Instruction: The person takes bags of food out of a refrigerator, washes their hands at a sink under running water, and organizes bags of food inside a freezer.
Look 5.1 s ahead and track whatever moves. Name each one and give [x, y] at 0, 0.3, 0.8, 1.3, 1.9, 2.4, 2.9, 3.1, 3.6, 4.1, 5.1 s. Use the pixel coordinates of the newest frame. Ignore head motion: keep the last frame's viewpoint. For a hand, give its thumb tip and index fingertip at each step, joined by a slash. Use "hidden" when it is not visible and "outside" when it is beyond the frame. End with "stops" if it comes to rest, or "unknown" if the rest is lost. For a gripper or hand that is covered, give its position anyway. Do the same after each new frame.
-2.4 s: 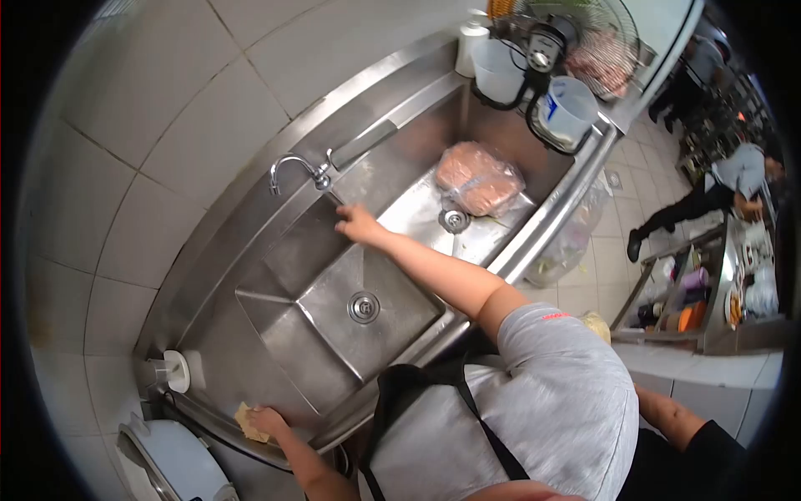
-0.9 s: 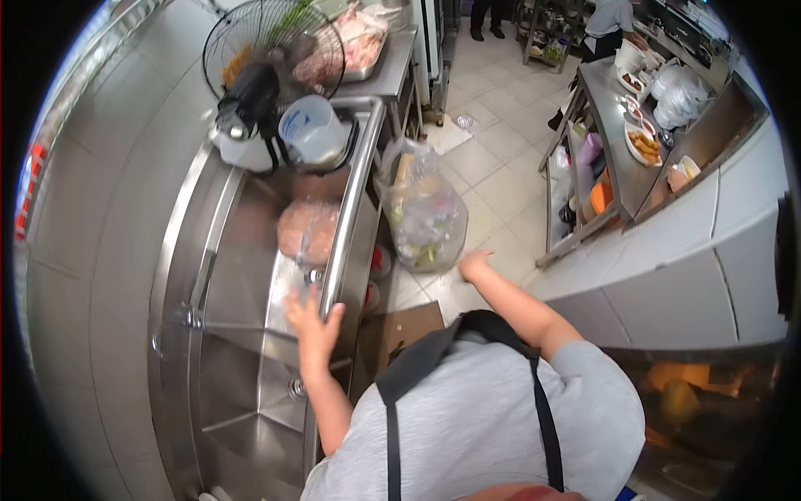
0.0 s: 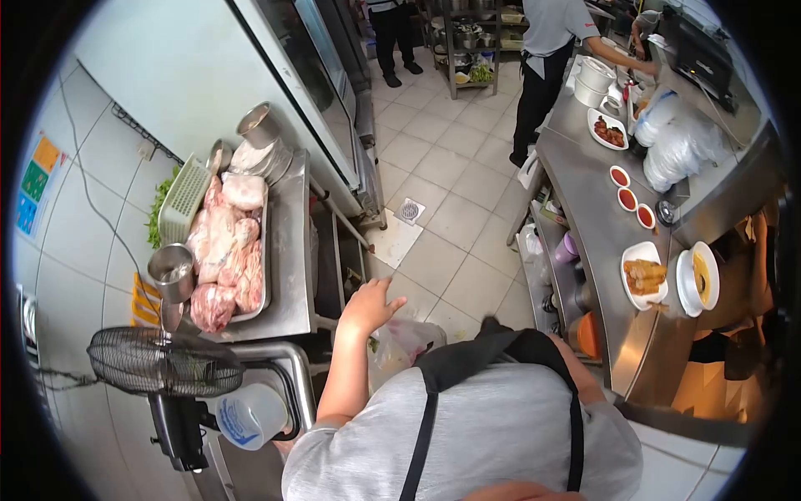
left hand: [404, 302]/[387, 278] [432, 207]/[415, 195] [373, 177]/[357, 183] [391, 74]/[383, 76] [385, 79]/[376, 88] [366, 88]/[358, 100] [355, 69]/[346, 79] [353, 65]/[345, 76] [343, 46]/[335, 52] [340, 37]/[336, 40] [350, 22]/[345, 25]
right hand: [532, 340]/[532, 345] [495, 253]/[498, 256] [439, 147]/[444, 152] [503, 143]/[505, 148] [425, 74]/[428, 77] [401, 82]/[404, 84] [406, 78]/[408, 80] [394, 77]/[397, 79] [381, 64]/[384, 67] [397, 61]/[400, 65] [415, 51]/[415, 54]

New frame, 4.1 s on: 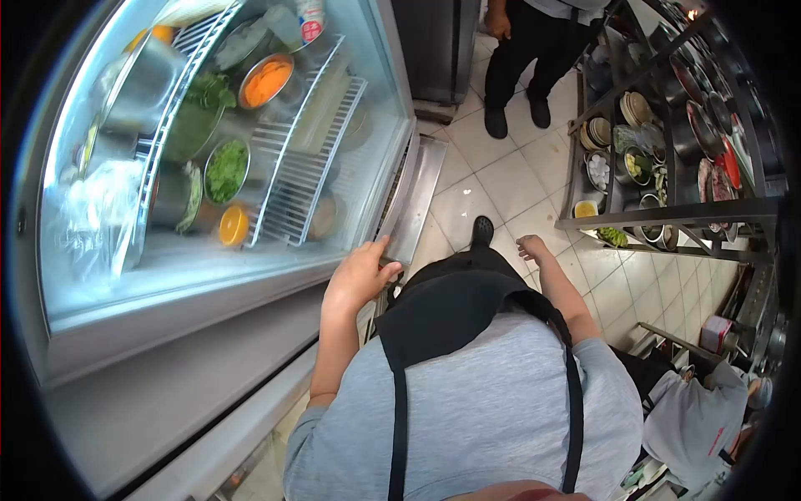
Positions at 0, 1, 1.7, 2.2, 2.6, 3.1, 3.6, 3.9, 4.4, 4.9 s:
solid gray freezer door: [466, 48] [466, 48] [466, 48] [466, 48] [466, 48] outside outside outside [577, 76] [568, 127]
left hand: [396, 265]/[383, 238] [477, 100]/[454, 86] [478, 43]/[460, 34] outside outside unknown
right hand: [515, 240]/[516, 244] [565, 183]/[562, 184] [563, 153]/[563, 158] [568, 164]/[566, 170] [591, 103]/[590, 108] [571, 22]/[571, 26] [565, 14]/[565, 17] outside outside [469, 26]/[464, 26]

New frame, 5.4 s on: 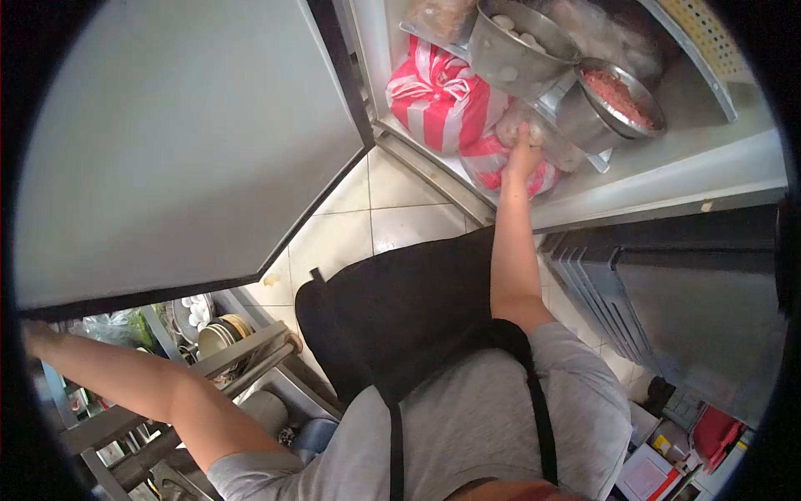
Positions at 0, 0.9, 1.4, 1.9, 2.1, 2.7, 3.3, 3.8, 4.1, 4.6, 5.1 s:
solid gray freezer door: [194, 157] [191, 132] [176, 120] [170, 119] [164, 122] [185, 132] stops
right hand: [521, 124]/[522, 126] [543, 144]/[542, 148] [566, 143]/[555, 137] [536, 146]/[532, 145] [474, 26]/[483, 20] [440, 107]/[453, 73] [565, 170]/[569, 164] [557, 170]/[574, 160] [562, 168]/[574, 156] [571, 164]/[569, 157] [562, 155]/[554, 159]

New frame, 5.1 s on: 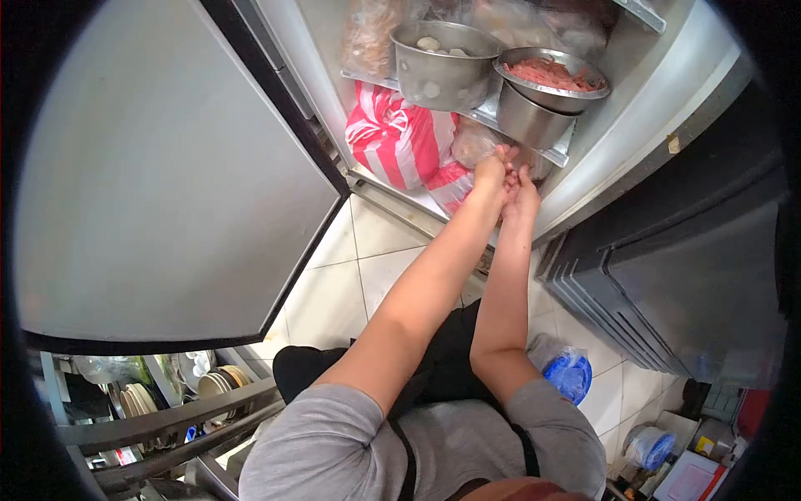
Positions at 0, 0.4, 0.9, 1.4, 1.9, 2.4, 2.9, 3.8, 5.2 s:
solid gray freezer door: [169, 188] [169, 188] [169, 188] [169, 188] [169, 188] [169, 188] [169, 188] [169, 188] [163, 230]
large knotted red-and-white striped bag: [398, 138] [398, 138] [406, 139] [395, 146] [391, 157] [357, 266] [314, 346] stops
large clear plastic bag of pale food: hidden hidden hidden hidden hidden [402, 137] [402, 137] [388, 139] [373, 149]
left hand: [496, 145]/[510, 147] [464, 153]/[454, 145] [402, 146]/[398, 130] [369, 191]/[366, 182] [348, 212]/[345, 202] [285, 302]/[283, 297] [362, 284]/[357, 277] [346, 291]/[340, 287] [95, 271]/[110, 249]
right hand: [523, 164]/[516, 170] [522, 170]/[515, 175] [526, 166]/[513, 173] [516, 166]/[506, 173] [511, 164]/[505, 173] [511, 165]/[506, 176] [478, 167]/[478, 169] [410, 144]/[408, 136] [348, 131]/[361, 122]

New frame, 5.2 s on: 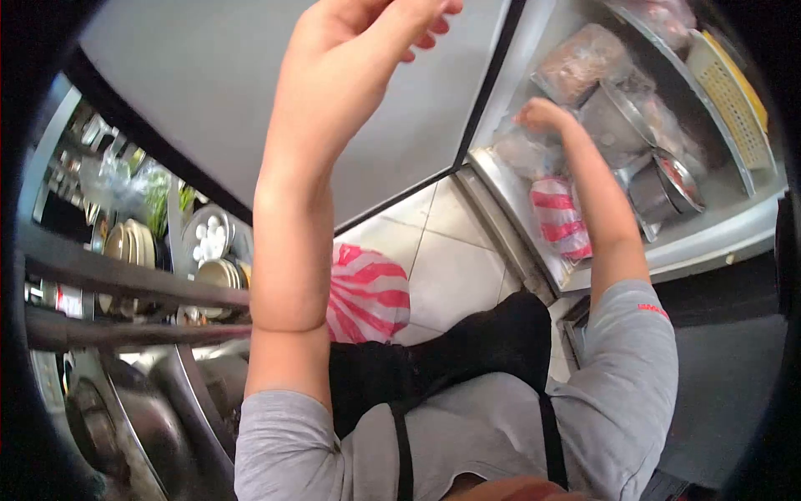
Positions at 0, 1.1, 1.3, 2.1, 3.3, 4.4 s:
solid gray freezer door: [282, 88] [291, 124] stops
large clear plastic bag of pale food: [526, 148] [499, 164] [465, 225] [467, 280] stops
left hand: [440, 11]/[445, 21] [427, 211]/[438, 229] [443, 222]/[454, 234] [579, 211]/[563, 178] [541, 228]/[538, 208] [332, 273]/[330, 279]
right hand: [514, 121]/[523, 121] [519, 167]/[517, 176] [469, 243]/[471, 245] [607, 232]/[626, 236] [600, 232]/[609, 226] [388, 338]/[387, 342]

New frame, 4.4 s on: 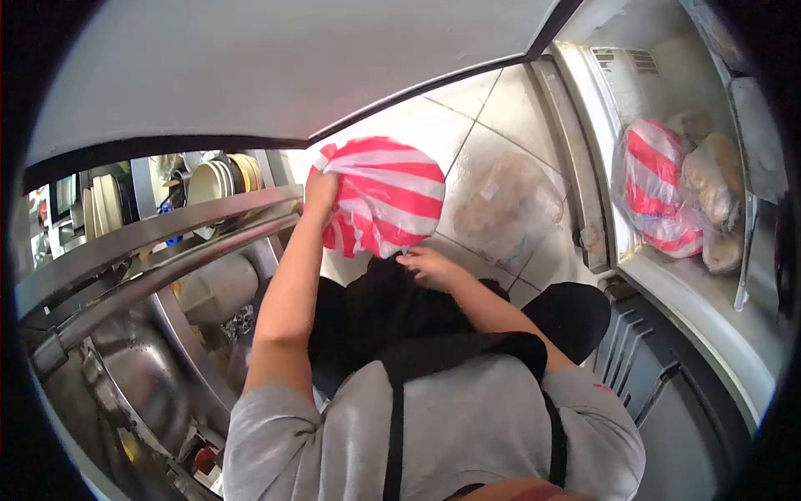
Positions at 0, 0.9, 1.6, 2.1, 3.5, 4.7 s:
large knotted red-and-white striped bag: [379, 195] [577, 127] [638, 85] [634, 66] [636, 75] [635, 82]
left hand: [337, 175]/[336, 180] [699, 171]/[710, 163] [651, 33]/[636, 21] [638, 92]/[609, 50] [478, 184]/[465, 175] [454, 164]/[450, 163]
right hand: [398, 258]/[401, 256] [590, 178]/[581, 150] [599, 104]/[652, 120] [669, 73]/[693, 79] [661, 86]/[672, 77] [545, 207]/[551, 217]

